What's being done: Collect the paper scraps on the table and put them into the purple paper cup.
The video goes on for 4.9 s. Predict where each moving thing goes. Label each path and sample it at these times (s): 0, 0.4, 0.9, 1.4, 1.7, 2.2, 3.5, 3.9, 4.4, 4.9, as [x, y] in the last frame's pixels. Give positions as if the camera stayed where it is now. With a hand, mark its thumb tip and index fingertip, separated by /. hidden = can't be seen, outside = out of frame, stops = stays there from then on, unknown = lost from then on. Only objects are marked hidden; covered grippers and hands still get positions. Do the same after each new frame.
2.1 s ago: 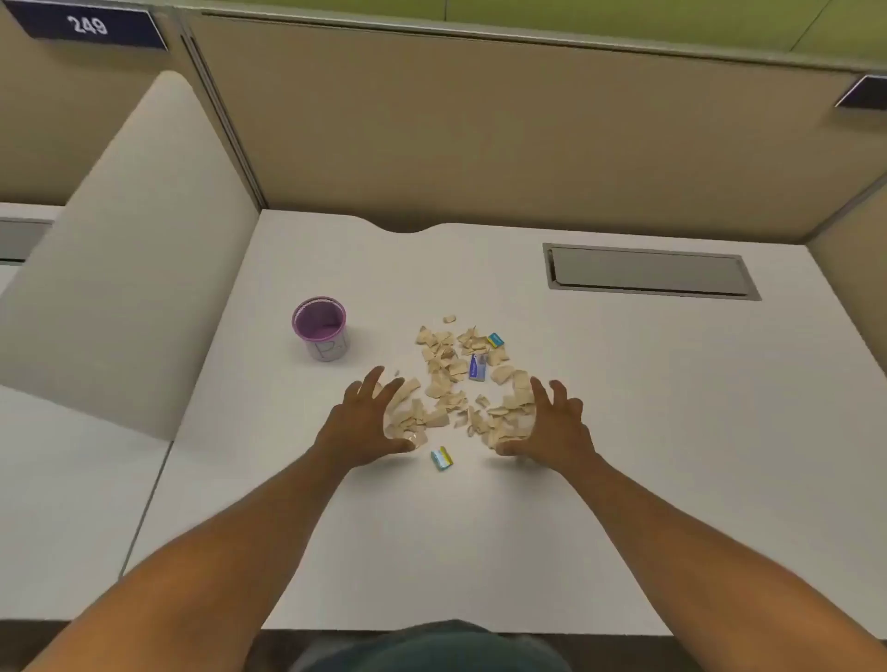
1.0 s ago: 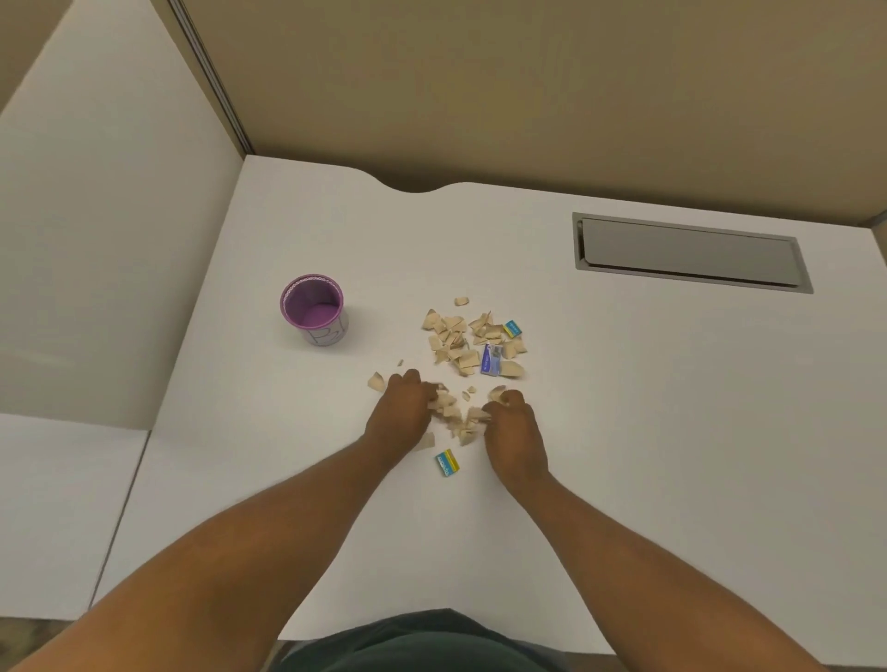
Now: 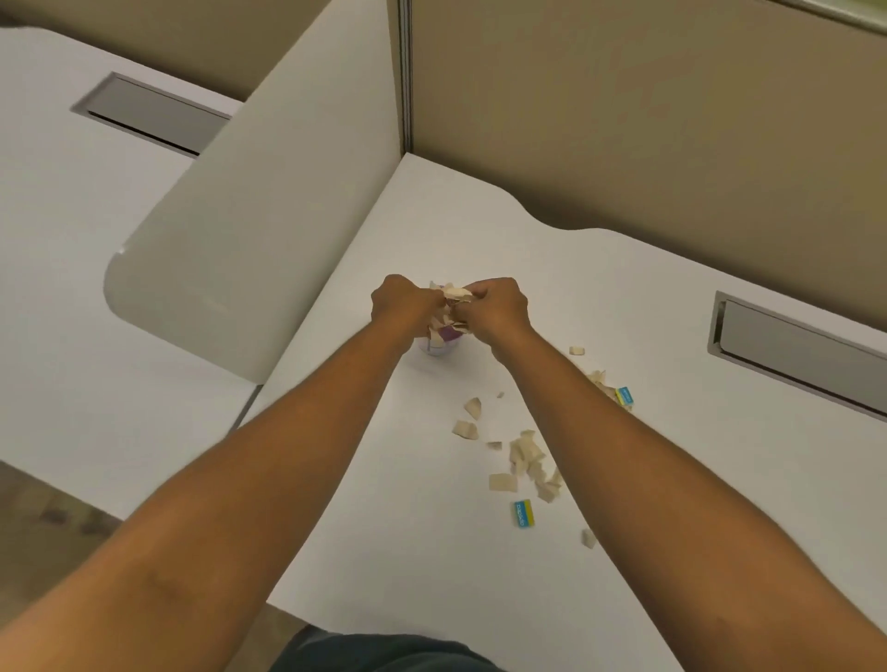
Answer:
beige paper scraps: [449, 305] [433, 304] [439, 322] [439, 322] [546, 417] [538, 443] [456, 320] [438, 313] stops
left hand: [447, 301]/[429, 307] [412, 297]/[415, 294] [416, 310]/[423, 288] [459, 404]/[458, 371] [495, 451]/[483, 386] [520, 480]/[515, 417] [439, 310]/[441, 297] [420, 305]/[431, 305] [446, 366]/[455, 357] [454, 432]/[457, 380]
right hand: [453, 315]/[452, 313] [433, 314]/[438, 304] [466, 306]/[462, 294] [597, 365]/[585, 349] [558, 378]/[558, 354] [526, 440]/[543, 400] [468, 318]/[467, 306] [438, 309]/[438, 293] [525, 367]/[514, 353] [470, 450]/[462, 420]

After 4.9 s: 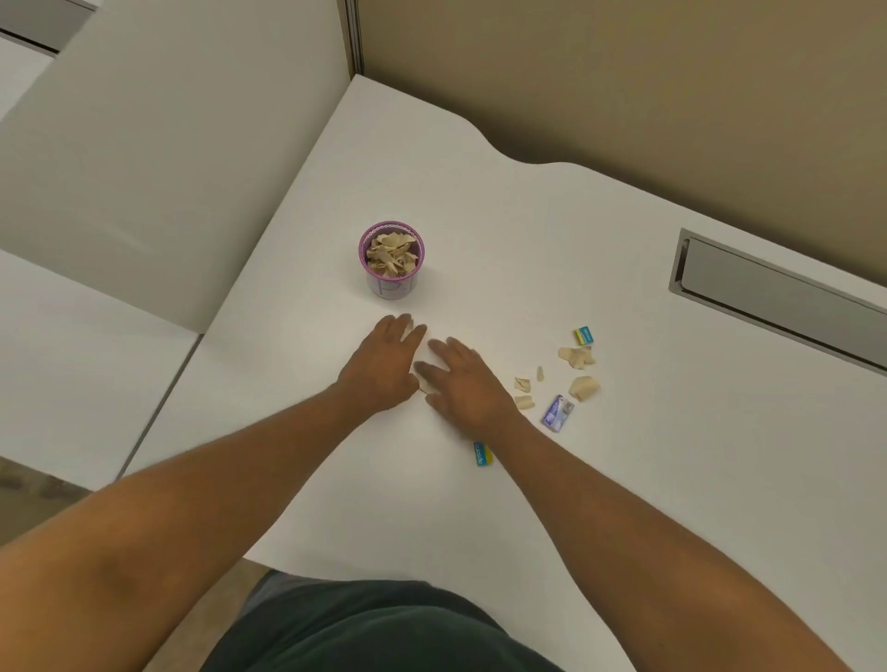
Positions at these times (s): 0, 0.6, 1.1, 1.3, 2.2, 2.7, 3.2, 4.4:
beige paper scraps: [392, 254] [495, 406] [488, 410] [491, 412] [402, 250] [390, 254] [391, 250] [525, 383]
left hand: [412, 376]/[416, 324] [448, 443]/[468, 367] [464, 424]/[472, 407] [463, 418]/[462, 415] [377, 234]/[384, 235] [345, 249]/[362, 224] [424, 394]/[428, 360] [473, 407]/[484, 359]
right hand: [429, 394]/[422, 365] [509, 469]/[504, 371] [504, 431]/[488, 408] [506, 431]/[492, 419] [417, 244]/[404, 233] [395, 250]/[405, 223] [596, 346]/[583, 323] [561, 386]/[561, 331]

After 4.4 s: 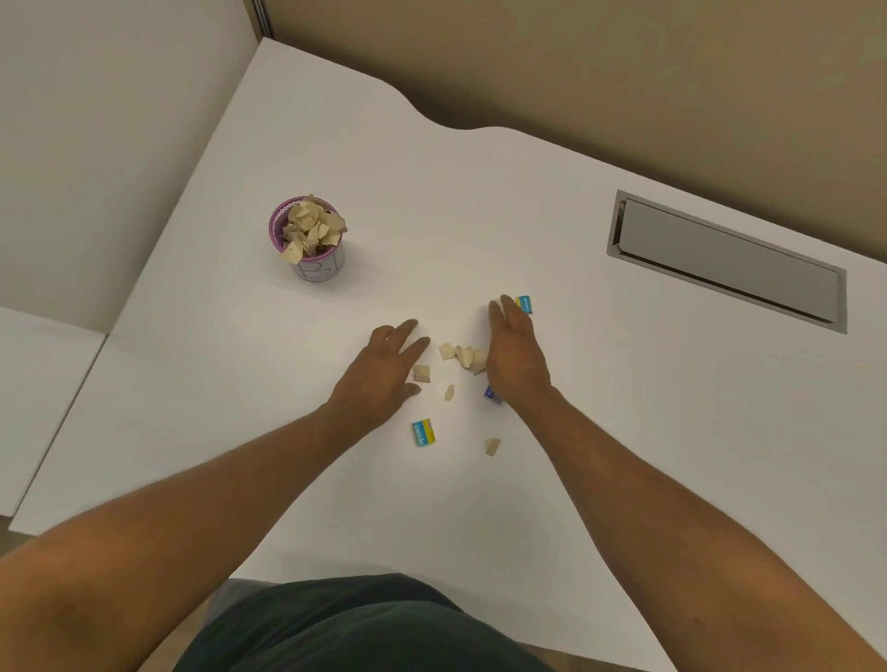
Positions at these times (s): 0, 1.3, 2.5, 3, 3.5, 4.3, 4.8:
beige paper scraps: [464, 359] [319, 229] [304, 233] stops
left hand: [412, 388]/[421, 338] [379, 383]/[385, 379] [280, 235]/[286, 243] [299, 305]/[303, 295] [413, 406]/[431, 387] [315, 296]/[324, 286] [278, 238]/[283, 229]
right hand: [501, 358]/[498, 303] [441, 393]/[434, 391] [311, 236]/[298, 236] [461, 290]/[455, 267] [484, 457]/[477, 438] [414, 358]/[406, 354] [321, 227]/[307, 227]

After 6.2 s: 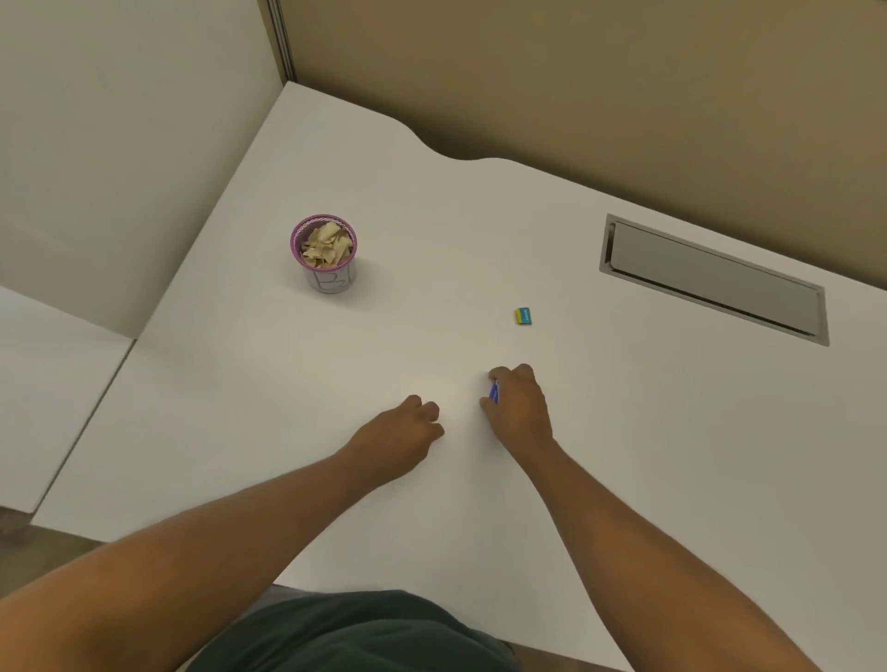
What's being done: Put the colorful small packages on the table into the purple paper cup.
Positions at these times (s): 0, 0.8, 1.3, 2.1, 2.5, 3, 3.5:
small purple package: [495, 392] [429, 321] [337, 231] [330, 238] stops
small blue and yellow package: [523, 316] [523, 316] [523, 316] [510, 324] [504, 329] [341, 232] [318, 256]
left hand: [422, 428]/[430, 427] [318, 259]/[317, 269] [297, 281]/[301, 265] [386, 393]/[386, 342] stops
right hand: [488, 399]/[494, 378] [421, 334]/[426, 304] [330, 239]/[325, 217] [517, 286]/[506, 270] [511, 335]/[500, 332] [346, 235]/[346, 231] [339, 271]/[325, 249]

